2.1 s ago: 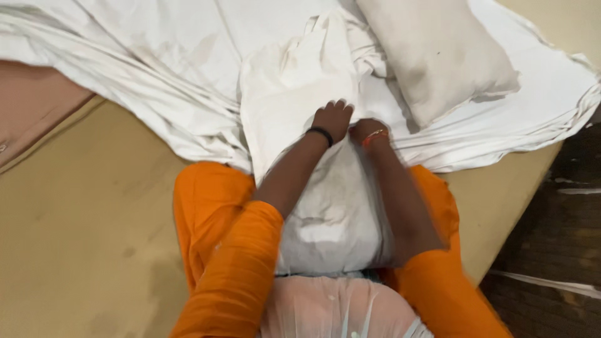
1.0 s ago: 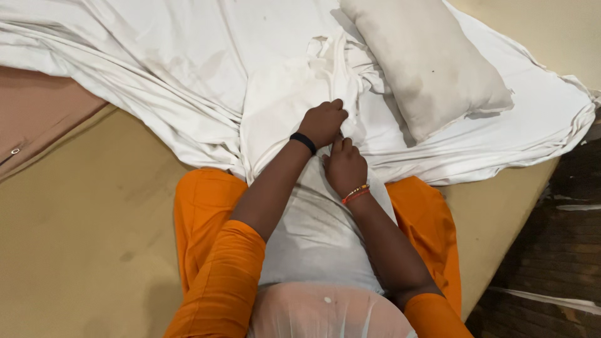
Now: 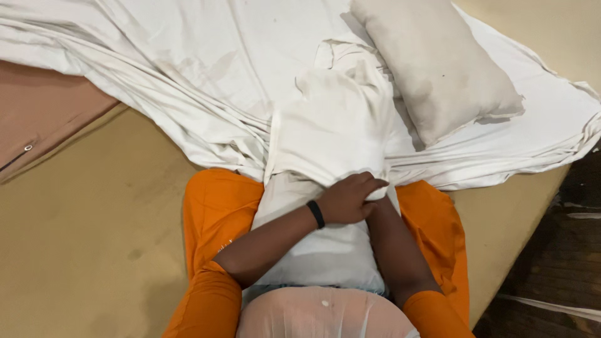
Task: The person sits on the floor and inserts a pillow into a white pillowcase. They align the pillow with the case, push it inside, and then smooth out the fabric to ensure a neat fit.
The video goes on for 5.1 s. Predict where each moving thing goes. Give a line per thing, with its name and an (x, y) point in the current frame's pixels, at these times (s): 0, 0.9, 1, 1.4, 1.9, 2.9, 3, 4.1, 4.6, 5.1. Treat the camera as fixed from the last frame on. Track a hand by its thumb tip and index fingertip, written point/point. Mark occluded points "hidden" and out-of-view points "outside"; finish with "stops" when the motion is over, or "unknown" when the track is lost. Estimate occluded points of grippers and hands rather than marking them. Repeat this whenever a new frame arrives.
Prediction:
white pillowcase: (329, 131) (330, 129) (329, 131) (331, 133) (329, 129) (338, 125) (341, 126) (335, 128) (331, 129) (315, 117)
grey-white pillow: (319, 235) (318, 227) (318, 228) (316, 229) (310, 223) (312, 219) (313, 220) (313, 224) (313, 225) (309, 229)
left hand: (368, 201)/(378, 184) (320, 166)/(320, 161) (297, 155)/(296, 147) (275, 154)/(270, 155) (266, 150)/(271, 153) (270, 156)/(275, 154) (274, 155)/(276, 146) (299, 163)/(297, 160) (309, 164)/(313, 145) (317, 171)/(310, 156)
right hand: (348, 160)/(351, 152) (353, 155)/(356, 146) (351, 155)/(354, 147) (350, 162)/(352, 155) (335, 164)/(335, 153) (331, 157)/(335, 145) (335, 157)/(340, 145) (329, 153)/(335, 141) (328, 156)/(334, 144) (317, 164)/(318, 154)

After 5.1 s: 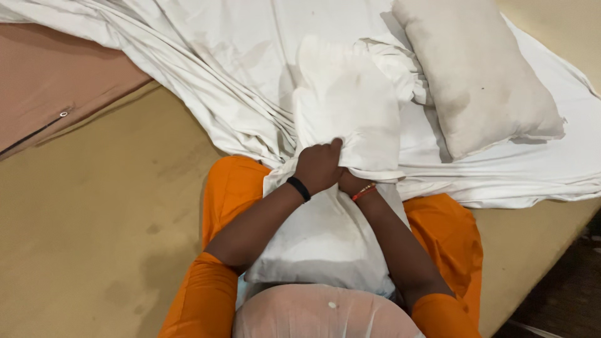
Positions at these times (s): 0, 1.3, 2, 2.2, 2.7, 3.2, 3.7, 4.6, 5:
white pillowcase: (347, 111) (369, 117) (374, 116) (356, 119) (349, 120) (336, 133) (329, 121) (341, 119) (335, 115)
left hand: (342, 167)/(337, 151) (307, 135)/(309, 127) (307, 148)/(308, 149) (295, 163)/(300, 160) (299, 148)/(299, 148) (309, 193)/(295, 198) (315, 177)/(310, 165) (336, 187)/(329, 156) (366, 176)/(368, 139)
right hand: (340, 159)/(342, 148) (380, 149)/(377, 141) (404, 159)/(407, 147) (406, 161)/(415, 150) (371, 172)/(394, 171) (376, 138)/(386, 124) (345, 146)/(344, 136) (332, 160)/(332, 148) (353, 159)/(355, 145)

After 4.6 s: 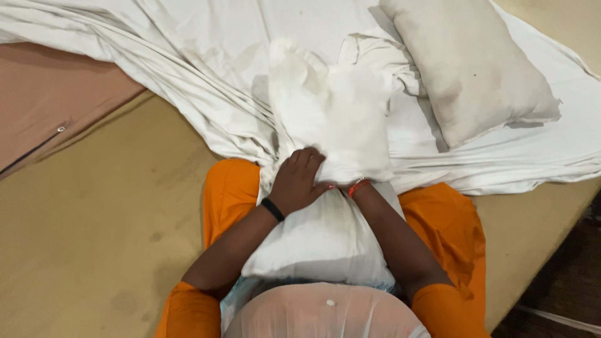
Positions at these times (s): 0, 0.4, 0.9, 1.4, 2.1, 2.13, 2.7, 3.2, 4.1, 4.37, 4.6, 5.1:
white pillowcase: (331, 117) (326, 114) (327, 125) (324, 126) (329, 128) (329, 128) (357, 122) (340, 108) (345, 111) (359, 108) (364, 97) (354, 112)
grey-white pillow: (319, 230) (323, 223) (326, 233) (323, 232) (330, 236) (330, 236) (322, 225) (317, 221) (314, 221) (325, 220) (338, 207) (345, 206)
left hand: (331, 186)/(321, 155) (360, 172)/(360, 136) (370, 187)/(370, 177) (397, 173)/(384, 155) (393, 166)/(397, 168) (395, 172)/(399, 173) (329, 177)/(336, 142) (280, 158)/(284, 153) (286, 170)/(284, 166) (292, 158)/(290, 145) (308, 146)/(309, 145) (294, 177)/(299, 168)
right hand: (326, 159)/(326, 147) (348, 157)/(350, 143) (343, 169)/(347, 156) (345, 162)/(349, 148) (339, 169)/(341, 153) (340, 169)/(343, 154) (362, 157)/(371, 143) (331, 170)/(337, 150) (328, 153)/(328, 142) (349, 145)/(351, 135) (364, 138)/(367, 127) (365, 139)/(368, 129)

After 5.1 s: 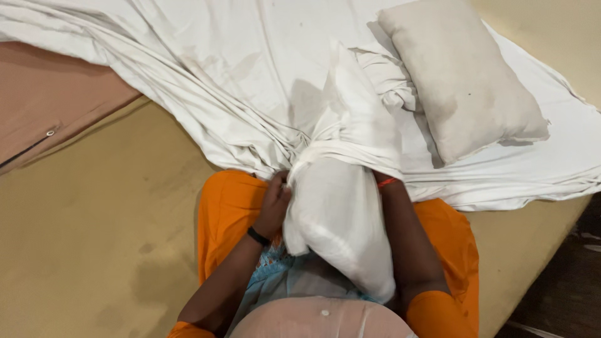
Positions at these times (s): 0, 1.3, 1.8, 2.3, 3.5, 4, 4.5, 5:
white pillowcase: (352, 122) (319, 141) (327, 138) (321, 151) (309, 147) (313, 147) (318, 145) (314, 157)
grey-white pillow: (340, 214) (315, 240) (318, 241) (319, 252) (318, 245) (321, 246) (314, 247) (311, 249)
left hand: (290, 185)/(296, 176) (338, 195)/(342, 175) (359, 191)/(374, 182) (347, 224)/(344, 194) (369, 144)/(365, 135) (375, 148)/(375, 147) (381, 178)/(382, 177) (285, 168)/(281, 167)
right hand: (361, 148)/(365, 138) (321, 183)/(321, 173) (337, 147)/(339, 138) (334, 171)/(335, 162) (324, 171)/(325, 162) (323, 177)/(324, 169) (334, 169)/(335, 161) (318, 168)/(319, 160)

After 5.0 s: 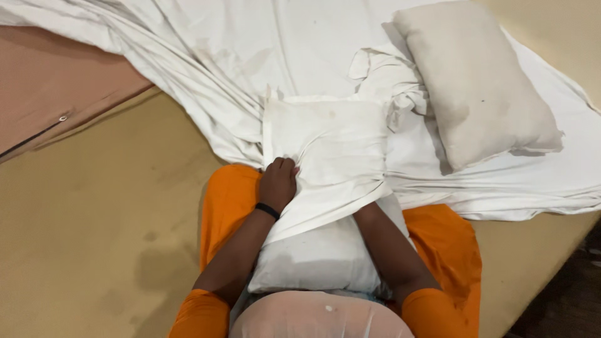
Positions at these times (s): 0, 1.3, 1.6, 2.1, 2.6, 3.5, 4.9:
white pillowcase: (326, 160) (336, 149) (353, 138) (367, 141) (378, 138) (362, 130) (344, 147)
grey-white pillow: (317, 252) (325, 248) (333, 254) (333, 267) (330, 264) (318, 207) (321, 234)
left hand: (297, 169)/(293, 168) (246, 129)/(260, 129) (291, 95)/(304, 92) (318, 92)/(331, 92) (337, 154)/(352, 154) (270, 159)/(276, 151) (283, 199)/(268, 190)
right hand: (328, 171)/(329, 163) (340, 149)/(342, 142) (357, 148)/(360, 142) (367, 169)/(368, 163) (373, 134)/(373, 128) (353, 180)/(354, 174) (384, 206)/(385, 196)

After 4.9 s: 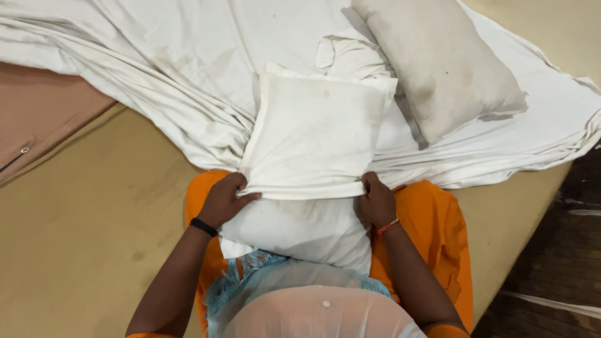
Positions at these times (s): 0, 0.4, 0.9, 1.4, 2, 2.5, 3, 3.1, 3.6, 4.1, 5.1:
white pillowcase: (315, 136) (320, 134) (316, 112) (310, 108) (309, 124) (306, 126) (312, 102) (310, 101) (312, 102) (306, 121) (310, 130)
grey-white pillow: (302, 225) (309, 224) (292, 187) (273, 170) (281, 186) (278, 198) (297, 148) (294, 143) (295, 147) (285, 178) (288, 193)
left hand: (260, 196)/(244, 189) (278, 203)/(265, 189) (344, 207)/(352, 180) (321, 155)/(324, 139) (336, 183)/(342, 165) (315, 221)/(332, 200) (332, 143)/(345, 128) (330, 136)/(344, 120) (328, 137)/(340, 120) (328, 182)/(341, 169) (327, 207)/(337, 191)
right hand: (362, 189)/(362, 179) (368, 188)/(368, 186) (379, 140)/(375, 137) (358, 163)/(359, 167) (363, 187)/(372, 197) (339, 187)/(337, 180) (319, 199)/(316, 190) (318, 180)/(315, 172) (301, 214)/(307, 205) (313, 241)/(309, 228) (355, 249)/(350, 241)

